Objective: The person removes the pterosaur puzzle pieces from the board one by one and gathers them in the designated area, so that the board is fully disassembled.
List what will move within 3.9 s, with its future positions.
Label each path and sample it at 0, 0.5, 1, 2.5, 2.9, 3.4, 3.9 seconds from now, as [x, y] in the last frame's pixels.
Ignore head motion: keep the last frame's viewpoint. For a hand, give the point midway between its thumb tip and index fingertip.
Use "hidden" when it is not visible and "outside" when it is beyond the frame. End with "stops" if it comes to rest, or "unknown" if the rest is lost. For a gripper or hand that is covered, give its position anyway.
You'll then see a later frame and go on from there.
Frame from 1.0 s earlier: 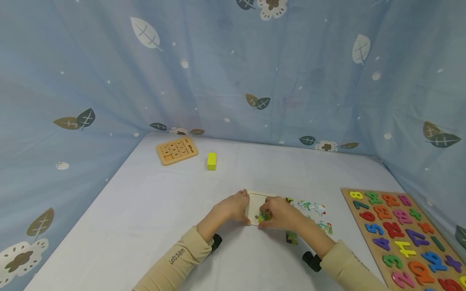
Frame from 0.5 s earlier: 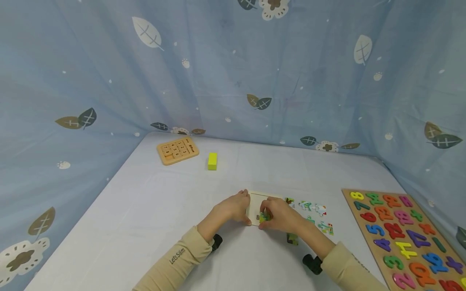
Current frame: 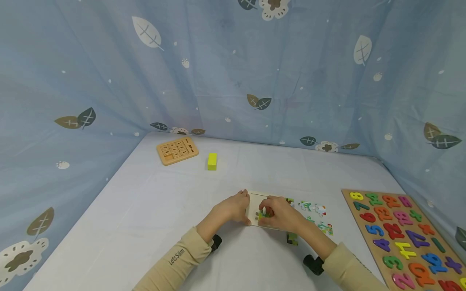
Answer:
green jigsaw piece with colorful details: [263, 215] [274, 216] [294, 227] [312, 241] [312, 245] stops
right hand: [258, 220] [269, 223] [288, 234] [305, 246] [300, 237] [285, 225] [273, 219]

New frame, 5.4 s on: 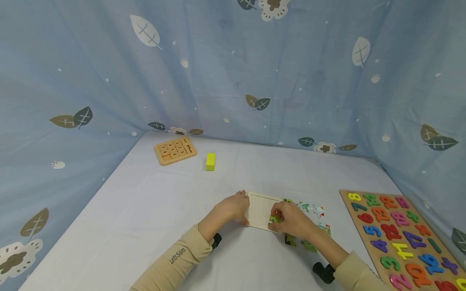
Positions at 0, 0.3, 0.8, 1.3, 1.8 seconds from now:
green corner jigsaw piece with a dark green plant: [275, 219] [276, 221] [287, 226] [309, 231] [326, 242]
right hand: [270, 225] [271, 228] [282, 231] [304, 237] [322, 248]

